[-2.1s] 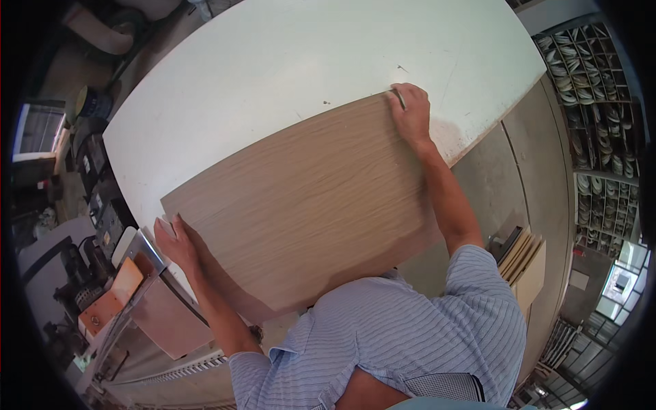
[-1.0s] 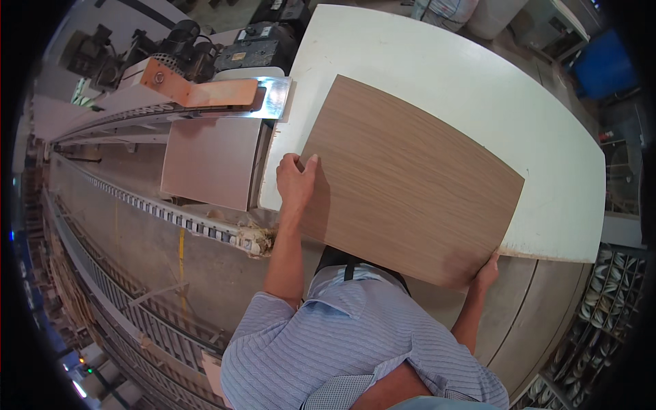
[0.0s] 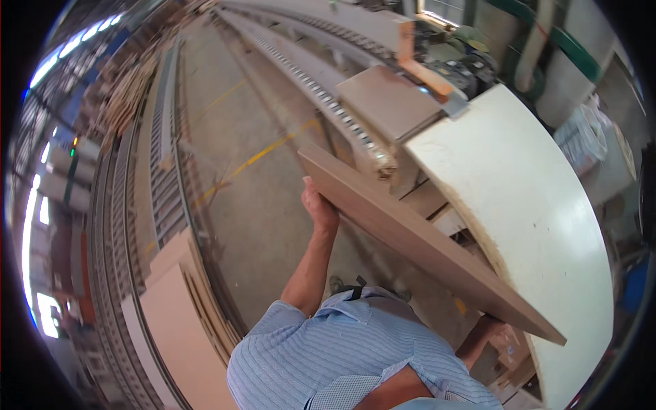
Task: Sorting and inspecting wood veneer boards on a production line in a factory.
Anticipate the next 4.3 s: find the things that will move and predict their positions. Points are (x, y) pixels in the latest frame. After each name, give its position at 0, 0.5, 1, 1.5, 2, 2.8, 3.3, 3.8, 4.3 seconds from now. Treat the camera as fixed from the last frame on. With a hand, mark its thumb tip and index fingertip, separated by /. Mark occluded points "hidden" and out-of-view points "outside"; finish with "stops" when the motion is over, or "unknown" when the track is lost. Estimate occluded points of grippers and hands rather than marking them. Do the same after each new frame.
light brown wood-grain veneer board: (425, 246) (279, 225) (219, 188) (189, 172) (179, 145) (180, 104) (180, 87) (183, 71) (177, 72)
left hand: (308, 181)/(324, 180) (190, 195)/(204, 194) (139, 191)/(142, 179) (140, 175)/(142, 160) (143, 139)/(145, 126) (183, 80)/(189, 71) (197, 60)/(203, 53) (195, 51)/(201, 45) (164, 74)/(168, 69)
right hand: (519, 313)/(511, 302) (460, 227)/(445, 238) (317, 128)/(314, 136) (266, 102)/(264, 109) (253, 96)/(255, 103) (234, 68)/(232, 75) (212, 53)/(211, 57) (207, 42)/(207, 47) (209, 48)/(210, 53)

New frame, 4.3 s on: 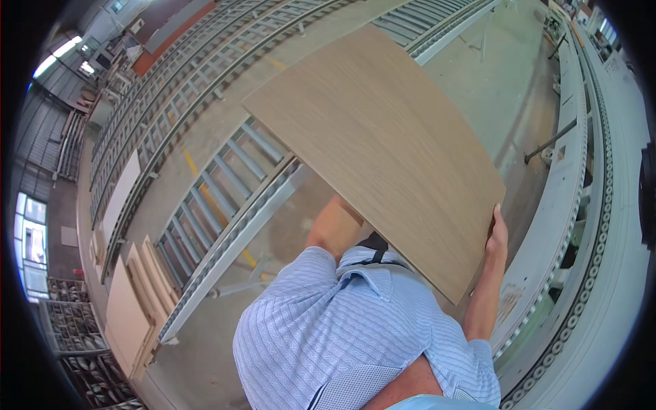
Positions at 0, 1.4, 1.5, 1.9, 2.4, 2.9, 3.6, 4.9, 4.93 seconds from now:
light brown wood-grain veneer board: (387, 154) (519, 40) (523, 40) (531, 30) (521, 7) (531, 6) outside outside outside
left hand: (337, 142)/(367, 134) (516, 17)/(513, 16) (519, 16)/(516, 14) (525, 11)/(518, 5) outside outside outside outside outside
right hand: (497, 204)/(486, 200) (543, 106)/(534, 103) (543, 102)/(533, 98) (551, 82)/(543, 78) (561, 58)/(556, 57) (571, 48)/(569, 50) (562, 24)/(559, 24) (552, 15)/(548, 15) (552, 16)/(548, 15)

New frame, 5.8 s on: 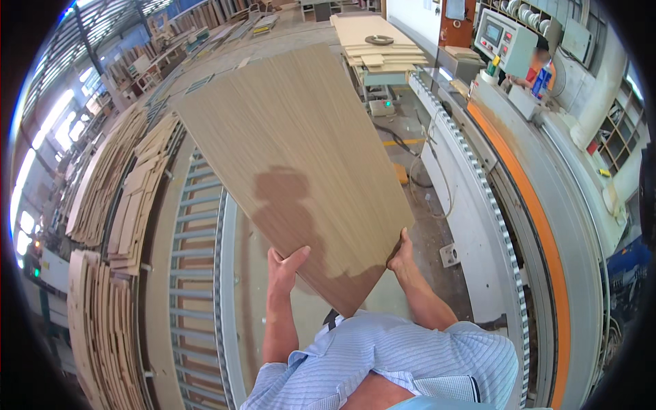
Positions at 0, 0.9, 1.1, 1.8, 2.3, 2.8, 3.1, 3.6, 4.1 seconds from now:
light brown wood-grain veneer board: (297, 169) (312, 81) (313, 72) (327, 58) (329, 50) (335, 46) (339, 44) (346, 47) (346, 48)
left hand: (305, 250)/(304, 237) (310, 90)/(310, 89) (307, 82)/(308, 79) (315, 59)/(316, 58) (317, 50)/(318, 50) (321, 46)/(323, 47) (324, 44)/(326, 44) (330, 45)/(332, 47) (330, 46)/(333, 49)
right hand: (404, 229)/(387, 227) (376, 124)/(368, 126) (372, 108)/(364, 111) (370, 82)/(367, 87) (367, 69)/(366, 74) (364, 60)/(364, 66) (363, 57)/(363, 64) (363, 57)/(363, 63) (355, 59)/(354, 62)

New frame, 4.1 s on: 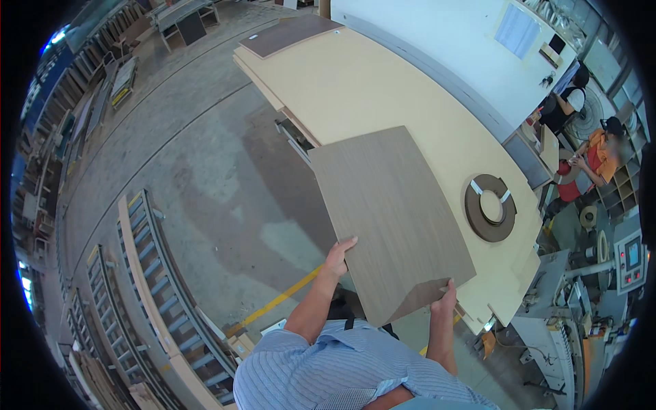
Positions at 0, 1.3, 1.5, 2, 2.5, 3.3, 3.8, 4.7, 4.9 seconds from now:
light brown wood-grain veneer board: (394, 220) (382, 213) (379, 213) (379, 207) (371, 190) (359, 153) (361, 147) (325, 92) (321, 88)
left hand: (356, 240)/(359, 236) (329, 208)/(331, 209) (324, 237)/(333, 239) (321, 235)/(325, 240) (314, 209)/(314, 222) (306, 153)/(305, 160) (310, 135)/(307, 142) (291, 81)/(289, 84) (290, 77)/(288, 78)
right hand: (452, 279)/(445, 278) (414, 282)/(402, 280) (413, 282)/(400, 280) (404, 282)/(386, 283) (422, 262)/(422, 265) (395, 213)/(408, 214) (386, 213)/(390, 224) (350, 136)/(347, 144) (343, 130)/(340, 138)

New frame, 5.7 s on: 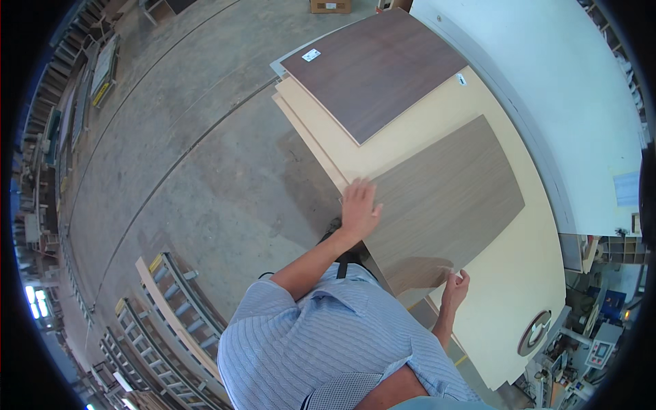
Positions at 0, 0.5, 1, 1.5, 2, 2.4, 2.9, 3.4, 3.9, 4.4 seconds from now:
left hand: (379, 203)/(373, 186) (353, 198)/(351, 203) (355, 201)/(349, 208) (350, 194)/(342, 202) (350, 190)/(344, 198) (350, 189)/(347, 198) (355, 189)/(348, 197) (356, 188)/(352, 197) (358, 194)/(355, 201) (361, 200)/(358, 204)
right hand: (454, 271)/(462, 271) (447, 280)/(452, 286) (433, 294)/(426, 298) (428, 294)/(418, 294) (426, 291)/(420, 288) (431, 289)/(419, 289) (431, 288)/(418, 290) (434, 289)/(422, 291) (436, 292)/(428, 292) (442, 291)/(431, 293)

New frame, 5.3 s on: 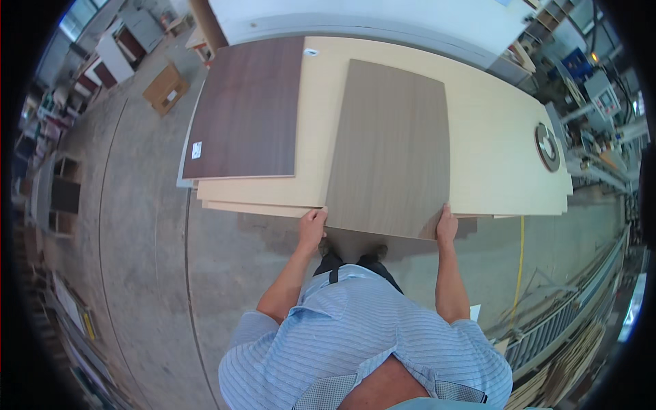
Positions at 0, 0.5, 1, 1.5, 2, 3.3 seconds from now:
left hand: (327, 209)/(329, 219) (304, 220)/(297, 221) (407, 193)/(388, 174) (436, 148)/(421, 129) (445, 163)/(434, 150) (500, 177)/(496, 166)
right hand: (447, 205)/(444, 214) (431, 220)/(421, 226) (455, 246)/(449, 247) (497, 251)/(492, 252) (512, 248)/(508, 250) (553, 219)/(550, 220)

